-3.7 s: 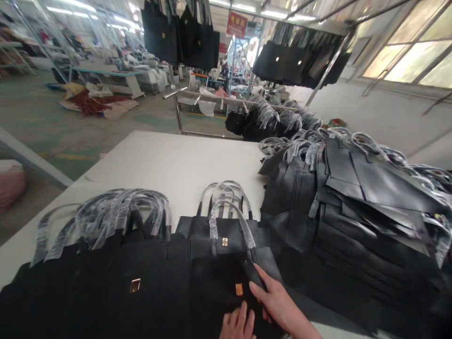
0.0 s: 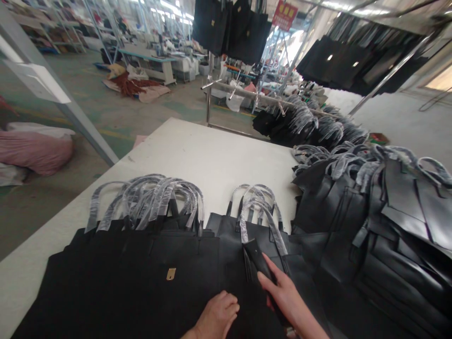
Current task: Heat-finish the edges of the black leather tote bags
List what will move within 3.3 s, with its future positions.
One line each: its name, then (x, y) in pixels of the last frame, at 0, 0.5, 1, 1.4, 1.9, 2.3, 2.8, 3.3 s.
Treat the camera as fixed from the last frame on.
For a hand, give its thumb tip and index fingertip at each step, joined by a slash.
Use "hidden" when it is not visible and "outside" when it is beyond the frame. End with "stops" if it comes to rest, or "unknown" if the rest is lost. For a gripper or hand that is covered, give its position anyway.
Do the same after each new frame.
black handheld heat tool: (263, 268) (266, 274) (336, 319) (333, 326) (288, 323) (283, 326) (241, 304) (234, 300)
black leather tote panel with gold clasp: (265, 299) (265, 303) outside outside (243, 322) (244, 322) (235, 313) (231, 314)
left hand: (232, 314)/(239, 315) (228, 294)/(229, 264) (242, 270)/(243, 257) (283, 297)/(282, 305) (259, 331)/(267, 318) (261, 332)/(268, 318) (255, 335)/(259, 323) (259, 337)/(266, 319)
right hand: (258, 272)/(260, 256) (264, 279)/(266, 262) (342, 336)/(338, 313) outside/(333, 316) outside/(284, 308) outside/(276, 305) (244, 315)/(237, 284) (235, 309)/(228, 286)

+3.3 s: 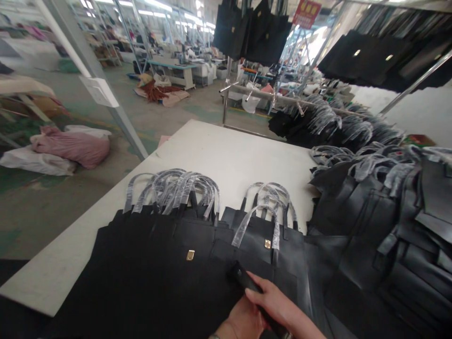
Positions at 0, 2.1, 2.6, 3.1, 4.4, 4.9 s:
black handheld heat tool: (247, 283) (338, 332) (347, 328) (341, 311) (310, 293) (292, 287)
black leather tote panel with gold clasp: (244, 297) (175, 265) stops
black leather tote panel with gold clasp: (268, 251) (271, 270) (275, 282) (278, 294) (288, 308) (288, 312)
left hand: (270, 325)/(277, 310) (277, 296)/(287, 277) unknown
right hand: (248, 291)/(242, 271) outside/(333, 322) (349, 329)/(340, 309) (337, 300)/(329, 286) (316, 302)/(307, 282) (287, 288)/(282, 272)

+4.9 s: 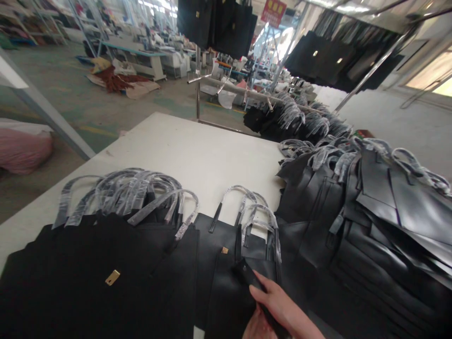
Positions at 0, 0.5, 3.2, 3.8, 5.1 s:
black handheld heat tool: (253, 281) (245, 278) (224, 283) (230, 294) outside
black leather tote panel with gold clasp: (254, 303) (251, 299) (260, 304) (262, 306) outside
left hand: (280, 324)/(281, 306) (254, 328)/(250, 311) (222, 325)/(226, 319) (221, 326)/(227, 320) (274, 280)/(259, 263)
right hand: (247, 283)/(246, 267) (247, 288)/(245, 269) (224, 293)/(224, 272) (226, 303)/(227, 280) outside

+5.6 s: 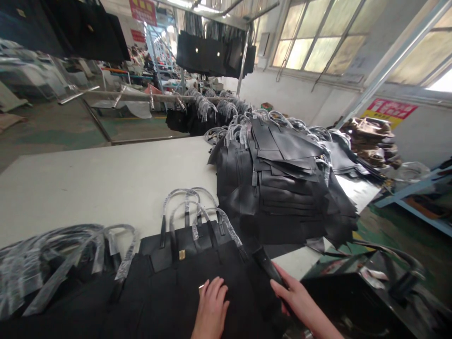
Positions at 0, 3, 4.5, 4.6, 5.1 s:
black handheld heat tool: (271, 271) (297, 293) (266, 260) stops
black leather tote panel with gold clasp: (206, 297) (118, 316) (173, 249) stops
black leather tote panel with gold clasp: (180, 261) (180, 261) (225, 287) stops
left hand: (225, 298)/(229, 288) (158, 268)/(153, 260) (226, 299)/(236, 280) stops
right hand: (271, 279)/(271, 263) (292, 290)/(291, 276) (254, 248)/(253, 242) (255, 249)/(253, 243) (264, 258)/(263, 246)

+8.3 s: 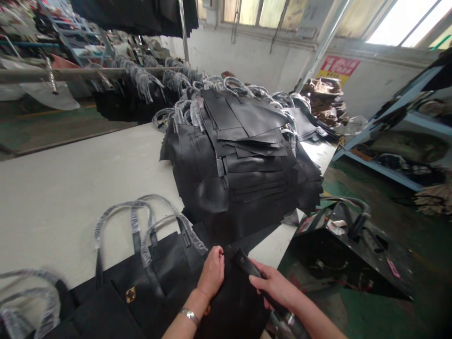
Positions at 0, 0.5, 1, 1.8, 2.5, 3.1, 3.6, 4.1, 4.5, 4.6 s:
black handheld heat tool: (254, 274) (269, 273) (279, 294) (282, 290) (271, 291) (264, 283) (257, 269) (218, 285) (178, 302) (169, 307)
black leather tote panel with gold clasp: (206, 309) (199, 308) (186, 301) (187, 300) (186, 301) (186, 303) (189, 302) (203, 301) (204, 302) (206, 298)
left hand: (221, 255)/(225, 254) (215, 252)/(212, 244) (237, 265)/(241, 265) (248, 266)/(247, 271) (234, 281)/(238, 272) (233, 281)/(238, 273) (233, 283)/(239, 273) (234, 310)/(231, 290) (228, 327)/(222, 301) (229, 323)/(224, 300)
right hand: (248, 275)/(243, 257) (267, 280)/(263, 258) (283, 309)/(278, 283) (284, 302)/(279, 277) (267, 293)/(261, 275) (264, 284)/(258, 269) (256, 279)/(256, 261) unknown

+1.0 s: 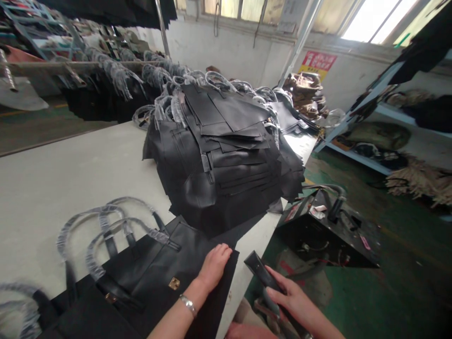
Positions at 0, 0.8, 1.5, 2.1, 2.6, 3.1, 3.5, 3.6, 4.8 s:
black handheld heat tool: (264, 276) (267, 272) (256, 274) (251, 267) (244, 255) (206, 275) (167, 295) (158, 301) hidden
black leather tote panel with gold clasp: (177, 294) (177, 293) (176, 293) (177, 295) (180, 295) (194, 292) (195, 293) (197, 289) (202, 280)
left hand: (226, 254)/(230, 254) (236, 254)/(235, 259) (223, 270)/(227, 261) (222, 270)/(227, 262) (222, 272)/(227, 262) (224, 296)/(221, 278) (219, 312)/(212, 290) (219, 309)/(214, 288) (220, 290)/(221, 277)
right hand: (267, 288)/(264, 266) (268, 281)/(264, 261) (252, 276)/(248, 261) (249, 268)/(245, 256) (242, 265)/(243, 249) unknown

